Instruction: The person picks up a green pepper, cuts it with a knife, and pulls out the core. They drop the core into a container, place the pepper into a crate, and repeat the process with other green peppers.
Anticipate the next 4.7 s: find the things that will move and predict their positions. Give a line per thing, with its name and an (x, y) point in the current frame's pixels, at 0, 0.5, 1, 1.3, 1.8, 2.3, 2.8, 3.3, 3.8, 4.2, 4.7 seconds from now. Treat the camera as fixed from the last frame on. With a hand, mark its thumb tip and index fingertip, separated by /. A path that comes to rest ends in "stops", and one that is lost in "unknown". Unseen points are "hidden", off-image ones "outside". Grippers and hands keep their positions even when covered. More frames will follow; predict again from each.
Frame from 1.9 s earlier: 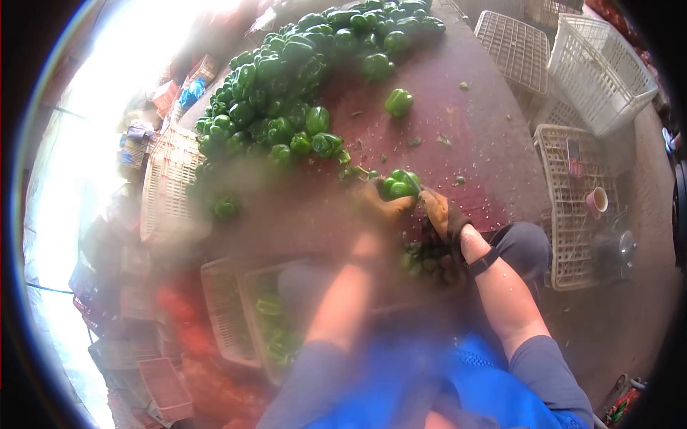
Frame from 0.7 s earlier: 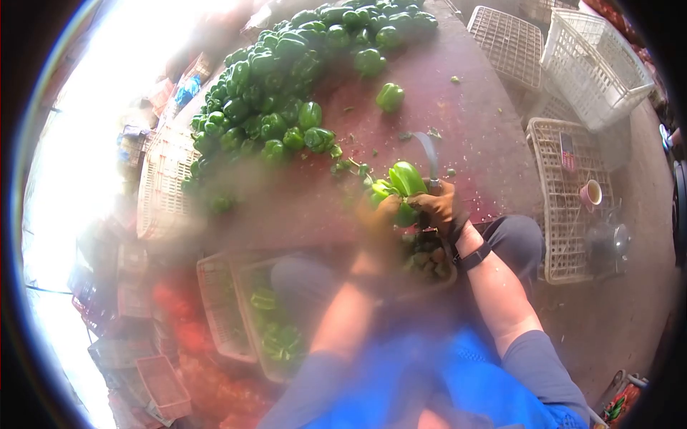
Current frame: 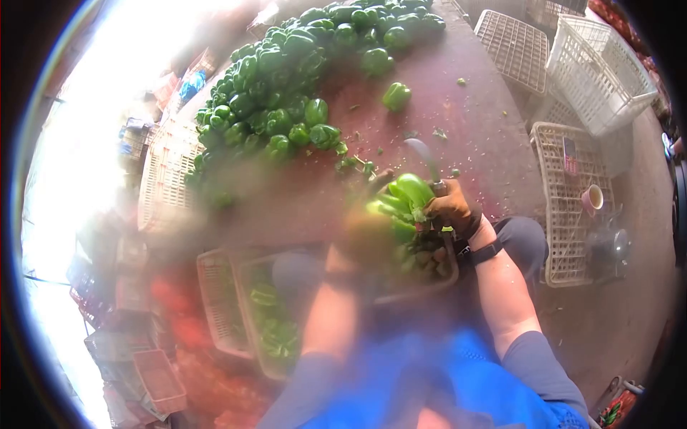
curved knife: (429, 163) (418, 168) (428, 161) (415, 175) (386, 223) (389, 213) (400, 201) (401, 182) (390, 192) (399, 195) (430, 170)
green pepper: (405, 199) (404, 208) (394, 211) (342, 221) (212, 275) hidden hidden hidden hidden hidden hidden
green pepper: (278, 148) (278, 148) (278, 148) (278, 148) (278, 148) (278, 148) (284, 149) (381, 192) (379, 192) (371, 187) (395, 161)
left hand: (395, 216)/(400, 175) (405, 208)/(406, 188) (375, 205)/(399, 193) (343, 225)/(349, 199) (196, 292)/(199, 274) (258, 185)/(247, 184) (298, 150)/(276, 143) (391, 211)/(368, 174) (393, 203)/(361, 183) (377, 192)/(363, 180) (408, 175)/(375, 146)
right hand: (425, 208)/(418, 198) (413, 203)/(407, 182) (410, 199)/(409, 183) (408, 206)/(407, 200) (399, 243)/(400, 242) (397, 233)/(399, 221) (396, 213)/(397, 201) (408, 191)/(407, 180) (397, 198)/(401, 179) (416, 210)/(413, 199) (422, 189)/(423, 180)

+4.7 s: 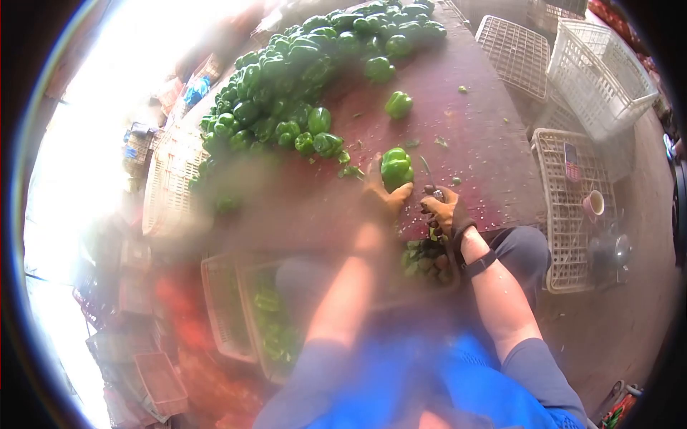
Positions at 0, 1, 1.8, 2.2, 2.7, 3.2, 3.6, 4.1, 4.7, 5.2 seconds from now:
curved knife: (430, 178) (441, 176) (434, 166) (442, 164) (440, 185) (441, 186) (438, 189) (439, 187) (447, 160) (424, 169)
green pepper: (396, 169) (401, 175) (409, 204) (408, 206) (406, 194) (401, 187) (399, 189) (395, 194) (397, 194) (375, 206)
pale pepper core: hidden hidden hidden hidden (411, 206) (413, 206) (415, 207) (415, 224) hidden hidden
left hand: (409, 184)/(376, 155) (411, 191)/(385, 159) (416, 208)/(409, 192) (406, 200)/(407, 193) (404, 189)/(397, 177) (415, 215)/(408, 185) (413, 217)/(418, 198) (421, 238)/(425, 218) (378, 202)/(371, 190) (374, 210)/(376, 197)
right hand: (423, 198)/(424, 189) (425, 183)/(433, 167) (419, 199)/(419, 188) (424, 198)/(421, 187) (422, 193)/(430, 180) (423, 196)/(430, 181) (421, 199)/(425, 181) (424, 199)/(426, 182) (428, 196)/(429, 177) (414, 198)/(410, 187)

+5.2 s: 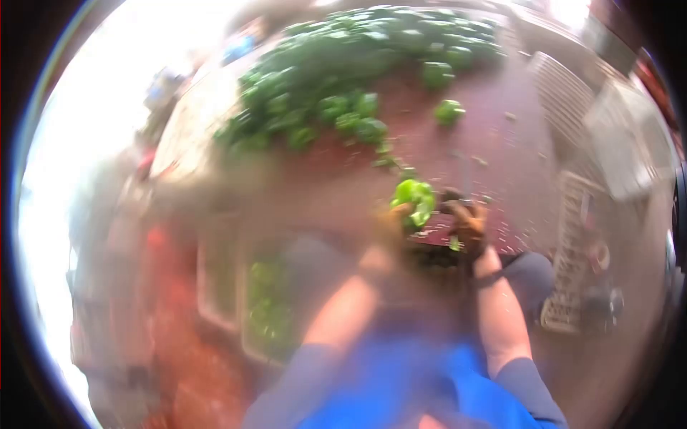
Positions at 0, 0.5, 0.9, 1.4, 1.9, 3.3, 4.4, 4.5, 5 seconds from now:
curved knife: (467, 180) (443, 210) (464, 189) (526, 173) (546, 178) (493, 175) (448, 190) (447, 191) (440, 201)
green pepper: (413, 202) (208, 227) hidden hidden hidden hidden hidden hidden hidden
green pepper: (370, 131) (370, 131) (370, 131) (370, 131) (370, 131) (376, 131) (435, 195) (434, 194) (424, 179)
green pepper scraps: (391, 163) (391, 163) (391, 163) (419, 159) (488, 195) hidden hidden hidden hidden
left hand: (412, 206)/(416, 194) (207, 237)/(219, 227) (286, 178)/(293, 170) (428, 173)/(414, 145) (482, 187)/(490, 167) (383, 134)/(374, 119) (437, 208)/(425, 183) (437, 206)/(425, 185) (433, 181)/(423, 171)
right hand: (452, 204)/(449, 193) (440, 224)/(436, 219) (453, 209)/(449, 206) (506, 192)/(500, 185) (526, 194)/(519, 188) (479, 196)/(476, 191) (445, 205)/(447, 187) (443, 207)/(444, 189) (437, 222)/(437, 207)

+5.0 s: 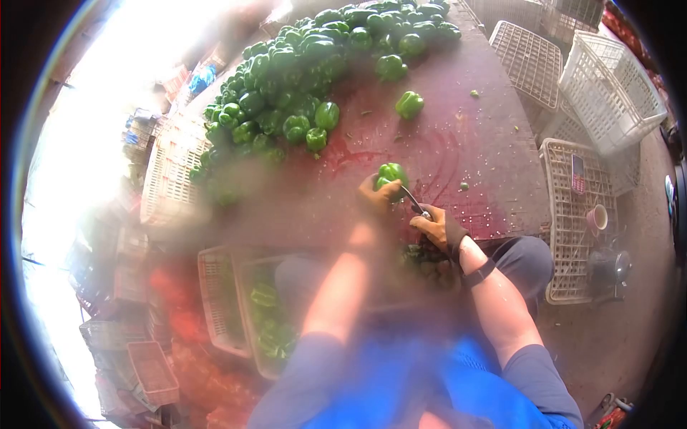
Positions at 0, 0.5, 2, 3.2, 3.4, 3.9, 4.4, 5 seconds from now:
curved knife: (413, 199) (432, 178) (430, 177) (387, 210) (381, 237) (376, 239) (392, 208) (418, 166)
green pepper: (391, 180) (418, 201) (412, 206) (303, 229) (228, 255) hidden hidden hidden
green pepper: (273, 156) (273, 156) (273, 156) (273, 156) (273, 156) (273, 156) (278, 156) (378, 196)
left hand: (400, 182)/(390, 172) (413, 208)/(416, 199) (415, 226)/(417, 196) (301, 219)/(302, 208) (224, 250)/(223, 243) (234, 227)/(235, 225) (276, 148)/(265, 157) (375, 207)/(366, 182)
right hand: (412, 222)/(412, 205) (416, 216)/(416, 200) (421, 222)/(416, 205) (394, 250)/(385, 228) (393, 267)/(386, 249) (389, 262)/(386, 250) (396, 231)/(397, 219) (412, 192)/(406, 193)

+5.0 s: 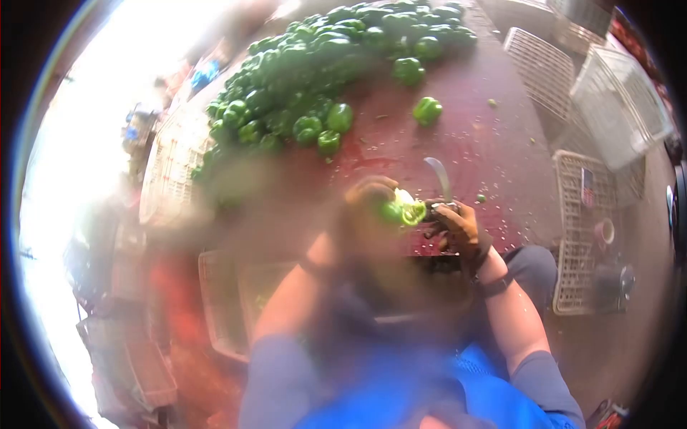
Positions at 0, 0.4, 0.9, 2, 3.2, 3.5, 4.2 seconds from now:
curved knife: (442, 179) (467, 181) (439, 210) (419, 207) (419, 231) (418, 237) (461, 194)
green pepper: (400, 209) (437, 216) (433, 236) (423, 225) (365, 230) (205, 279) hidden
pale pepper core: (404, 197) (451, 212) (439, 235) hidden (442, 224) (425, 263) hidden
left hand: (397, 220)/(391, 195) (443, 237)/(439, 191) (428, 224)/(431, 211) (422, 215)/(426, 209) (332, 222)/(333, 212) (200, 286)/(199, 278) (424, 286)/(430, 271)
right hand: (437, 206)/(428, 206) (452, 224)/(446, 212) (438, 244)/(433, 230) (429, 232)/(433, 221) (445, 228)/(439, 217) (429, 269)/(418, 256) (454, 230)/(454, 217)

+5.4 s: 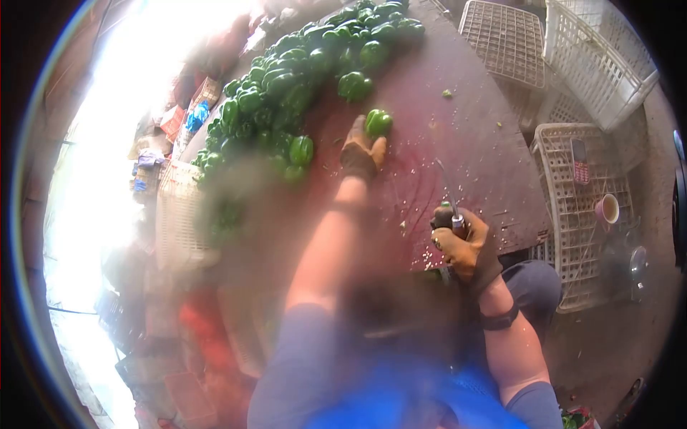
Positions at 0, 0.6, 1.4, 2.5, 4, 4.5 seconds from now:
curved knife: (450, 193) (435, 194) (415, 209) (429, 241) (405, 216) (387, 235)
green pepper: (378, 123) (392, 215) (404, 215) (392, 215) (403, 246) (340, 249)
left hand: (381, 138)/(362, 118) (386, 225)/(398, 201) (399, 218)/(386, 203) (381, 218)/(370, 210) (395, 253)/(391, 232) (323, 261)/(324, 246)
right hand: (438, 233)/(437, 217) (426, 232)/(426, 218) (413, 231)/(415, 218) (421, 252)/(426, 236) (405, 253)/(400, 243) (395, 268)/(391, 258)

